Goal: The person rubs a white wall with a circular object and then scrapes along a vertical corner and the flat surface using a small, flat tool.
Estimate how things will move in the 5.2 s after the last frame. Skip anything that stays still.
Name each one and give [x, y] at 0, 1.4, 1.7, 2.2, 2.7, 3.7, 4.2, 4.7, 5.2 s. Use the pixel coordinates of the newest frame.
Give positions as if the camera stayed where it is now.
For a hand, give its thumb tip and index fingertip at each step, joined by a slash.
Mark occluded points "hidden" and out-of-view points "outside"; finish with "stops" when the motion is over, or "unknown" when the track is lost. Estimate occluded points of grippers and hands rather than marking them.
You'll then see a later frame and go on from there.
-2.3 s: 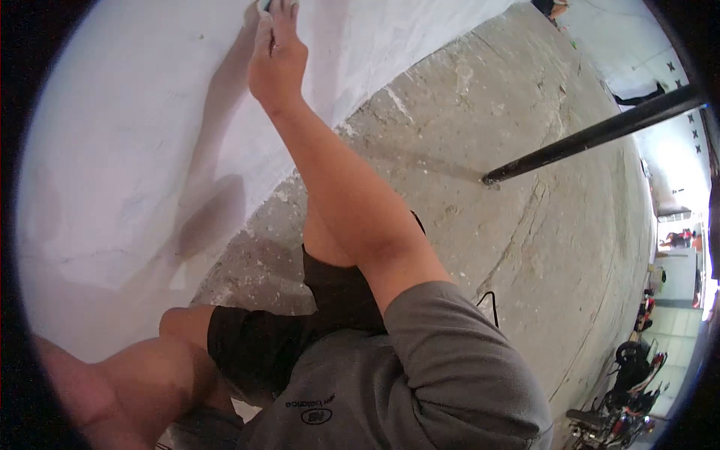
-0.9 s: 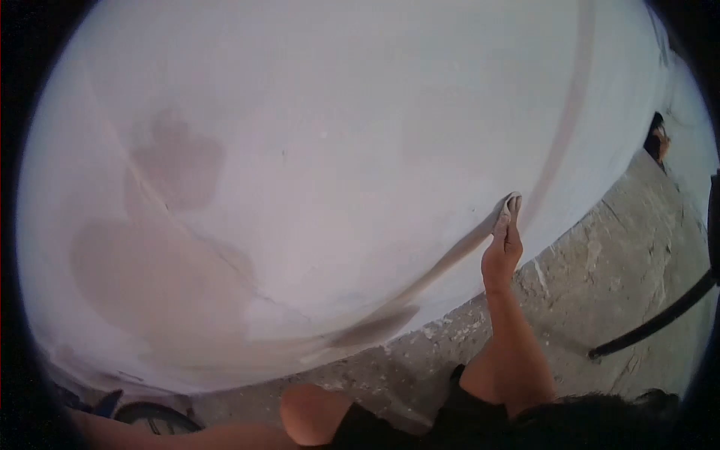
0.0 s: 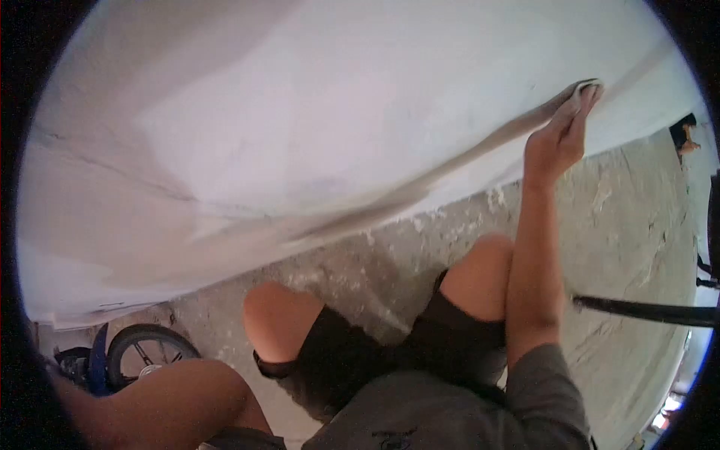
folded white sandpaper disc: [586, 90] [592, 113] [578, 108] [534, 100] [509, 94] [589, 131] [568, 146] [580, 126] [565, 97]
right hand: [571, 101]/[588, 85] [584, 123]/[595, 112] [565, 127]/[583, 108] [515, 135]/[534, 93] [482, 116]/[515, 85] [588, 129]/[588, 125] [575, 140]/[569, 133] [576, 130]/[572, 121] [551, 116]/[570, 98]

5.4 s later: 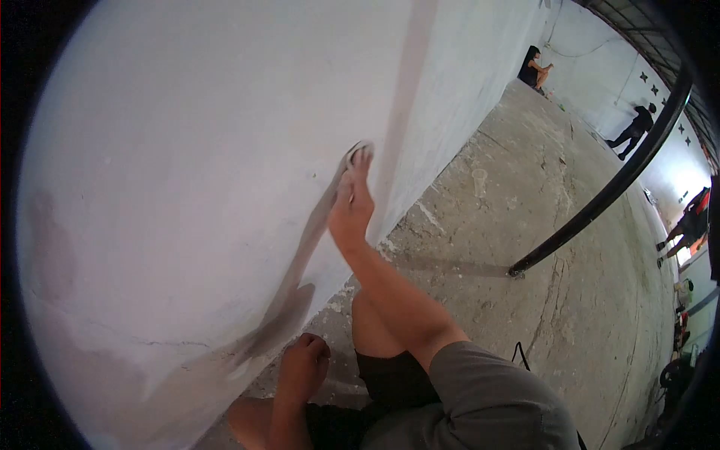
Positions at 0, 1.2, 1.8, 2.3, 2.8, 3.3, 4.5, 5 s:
folded white sandpaper disc: [358, 153] [374, 150] [379, 143] [352, 165] [377, 141] [397, 138] [391, 176] [386, 193]
left hand: [323, 358]/[325, 353] [328, 355]/[326, 350] [325, 354]/[325, 346] [333, 351]/[330, 340] [335, 353]/[331, 341] stops
right hand: [349, 176]/[360, 153] [366, 164]/[376, 147] [373, 152]/[379, 140] [341, 180]/[353, 158] [365, 161]/[374, 142] [397, 148]/[399, 139] [392, 175]/[386, 176] [388, 186]/[380, 187]

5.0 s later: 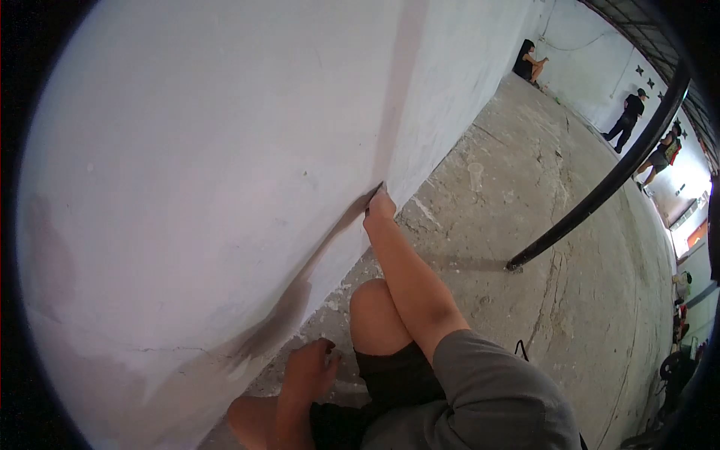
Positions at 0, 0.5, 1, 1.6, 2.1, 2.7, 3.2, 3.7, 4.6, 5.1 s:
folded white sandpaper disc: [380, 189] [376, 195] [373, 202] [367, 201] [371, 201] [370, 200] [371, 204] [383, 186] [333, 156] [383, 175]
left hand: [336, 357]/[329, 348] [336, 357]/[327, 347] [335, 354]/[328, 347] [337, 353]/[329, 345] [334, 357]/[326, 348] [332, 362]/[322, 353] [335, 353]/[328, 345] [333, 356]/[324, 347] [334, 385]/[320, 373] [335, 365]/[321, 353]
right hand: [382, 182]/[374, 183] [379, 192]/[374, 193] [381, 193]/[370, 195] [371, 195]/[368, 193] [371, 197]/[368, 195] [375, 193]/[368, 194] [373, 200]/[371, 197] [376, 188]/[374, 181] [321, 170]/[331, 146] [384, 170]/[380, 167]

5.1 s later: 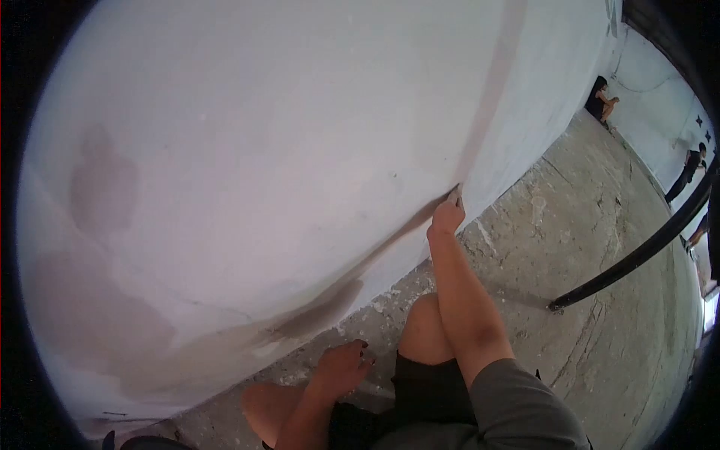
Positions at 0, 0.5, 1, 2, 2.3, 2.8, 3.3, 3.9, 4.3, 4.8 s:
folded white sandpaper disc: [456, 193] [463, 182] [421, 172] [353, 118] [437, 179] [441, 207] [451, 202] [457, 186] [449, 187] [397, 202]
left hand: [372, 361]/[361, 348] [372, 344]/[363, 334] [370, 368]/[358, 356] [352, 377]/[347, 375] [358, 376]/[351, 370] [357, 371]/[354, 366] [368, 352]/[364, 350] [371, 353]/[370, 348] [364, 371]/[364, 367] [344, 382]/[343, 376]
right hand: [458, 189]/[454, 185] [462, 184]/[463, 176] [415, 191]/[427, 166] [344, 170]/[335, 131] [423, 191]/[433, 173] [442, 202]/[434, 202] [455, 197]/[450, 196] [461, 184]/[452, 184] [443, 192]/[440, 182] [394, 209]/[400, 189]

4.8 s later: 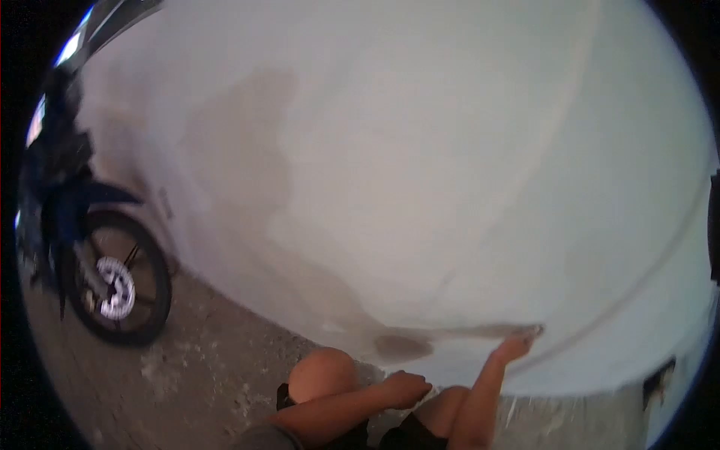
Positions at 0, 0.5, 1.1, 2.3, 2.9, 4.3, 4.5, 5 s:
folded white sandpaper disc: [534, 331] [539, 323] [552, 352] [550, 346] [549, 342] [555, 326] stops
left hand: [419, 396]/[420, 393] [427, 391]/[428, 389] [433, 386]/[432, 384] [435, 390]/[434, 389] [432, 399]/[429, 395] [441, 398]/[437, 390] [444, 395]/[442, 386] [436, 386]/[434, 373]
right hand: [534, 332]/[538, 327] [534, 326]/[544, 319] [558, 347]/[554, 347] [551, 346]/[550, 344] [548, 341]/[550, 337] [539, 333]/[553, 322] [533, 331]/[546, 319] [540, 330]/[552, 320]

